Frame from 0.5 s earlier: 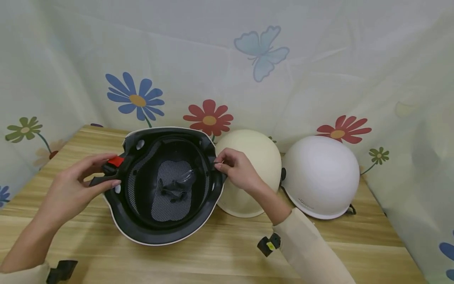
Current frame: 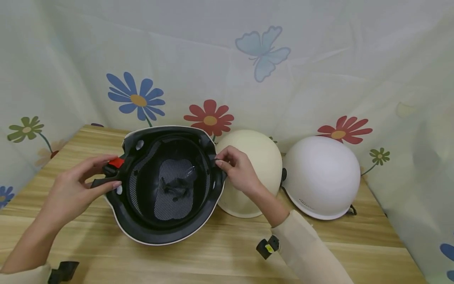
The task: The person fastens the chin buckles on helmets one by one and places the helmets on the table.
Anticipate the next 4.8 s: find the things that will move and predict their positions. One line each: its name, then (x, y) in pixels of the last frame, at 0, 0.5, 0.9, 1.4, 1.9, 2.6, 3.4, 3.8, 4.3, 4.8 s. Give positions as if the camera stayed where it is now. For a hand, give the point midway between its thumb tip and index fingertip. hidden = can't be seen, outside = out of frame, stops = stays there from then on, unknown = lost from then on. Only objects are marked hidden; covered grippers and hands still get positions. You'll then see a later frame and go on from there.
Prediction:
left hand: (119, 169) (118, 167) (119, 165) (121, 159) (125, 158) (123, 158) (123, 159) (123, 158) (138, 164) (147, 173)
right hand: (212, 161) (212, 162) (193, 164) (175, 185) (173, 193) (174, 198) (195, 179) (199, 177) (200, 164) (195, 171)

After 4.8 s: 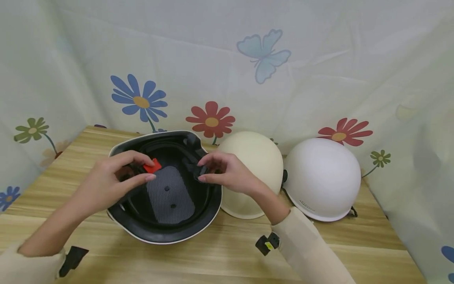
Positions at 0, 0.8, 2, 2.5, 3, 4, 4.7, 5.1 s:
left hand: (150, 173) (155, 169) (155, 171) (153, 169) (152, 168) (149, 175) (124, 196) (103, 171)
right hand: (198, 171) (186, 173) (176, 174) (175, 172) (174, 174) (181, 171) (213, 170) (207, 184)

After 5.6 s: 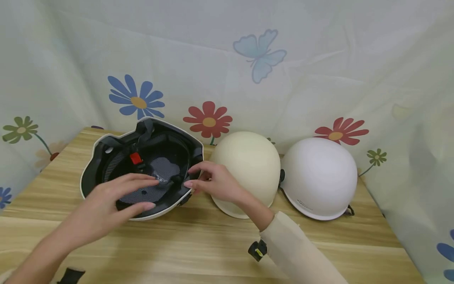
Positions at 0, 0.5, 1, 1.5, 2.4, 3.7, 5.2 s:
white helmet with red chin buckle: (143, 170) (139, 170) (142, 173) (147, 167) (150, 159) (158, 165) (162, 164)
left hand: (153, 193) (164, 202) (153, 185) (119, 149) (98, 148) (121, 169) (131, 169)
right hand: (185, 180) (185, 179) (193, 171) (200, 177) (200, 177) (194, 179) (211, 185)

